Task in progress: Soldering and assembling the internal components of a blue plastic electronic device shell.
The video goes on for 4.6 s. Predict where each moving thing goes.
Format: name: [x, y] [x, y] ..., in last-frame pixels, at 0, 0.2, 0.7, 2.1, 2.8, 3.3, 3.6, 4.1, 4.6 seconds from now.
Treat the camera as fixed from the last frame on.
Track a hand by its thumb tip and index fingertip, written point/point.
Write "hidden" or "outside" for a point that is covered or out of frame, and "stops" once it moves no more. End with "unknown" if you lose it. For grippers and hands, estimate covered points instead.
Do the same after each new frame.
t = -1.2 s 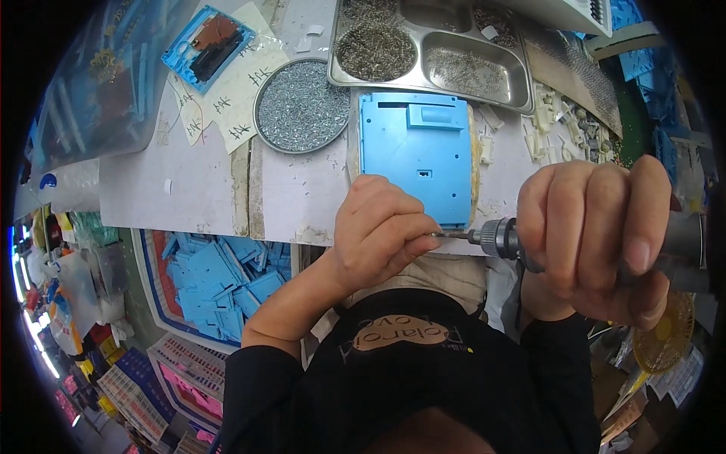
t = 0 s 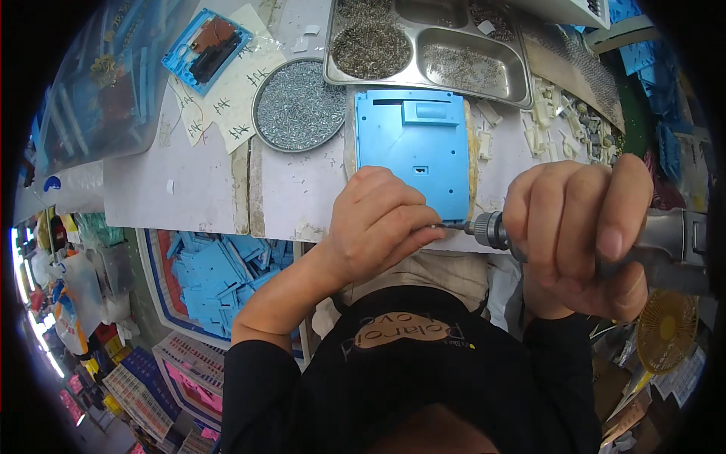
gray electric screwdriver: [624, 244] [628, 245] [588, 260] [592, 181] [559, 43] [559, 104] [518, 113] [404, 53] outside
left hand: [437, 234]/[434, 218] [440, 234]/[439, 221] [411, 192]/[405, 186] [412, 197]/[407, 190] [413, 198]/[410, 189] [410, 193]/[413, 179] [404, 193]/[401, 179] [385, 193]/[377, 179] [335, 161]/[311, 171]
right hand: [636, 302]/[619, 236] [629, 297]/[610, 236] [511, 262]/[525, 236] [535, 219]/[529, 179] [494, 46]/[492, 57] [599, 151]/[554, 100] [529, 187]/[495, 138] [414, 73]/[393, 72] outside/[358, 3]

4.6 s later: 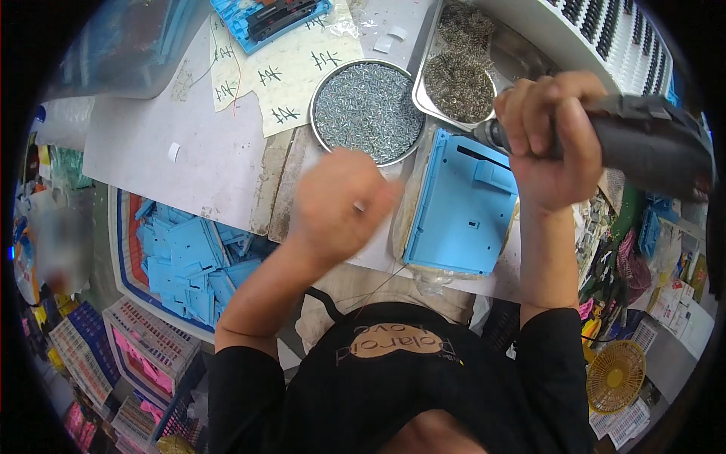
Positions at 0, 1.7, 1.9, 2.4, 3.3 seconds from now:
gray electric screwdriver: [607, 134] [583, 272] [566, 261] [536, 266] [508, 346]
left hand: [409, 197]/[381, 199] [366, 126]/[359, 110] [355, 123]/[350, 115] [399, 214]/[396, 204] [359, 237]/[392, 187]
right hand: [576, 119]/[549, 97] [560, 288]/[536, 238] [496, 273]/[495, 231] [434, 271]/[455, 255] [417, 320]/[438, 311]

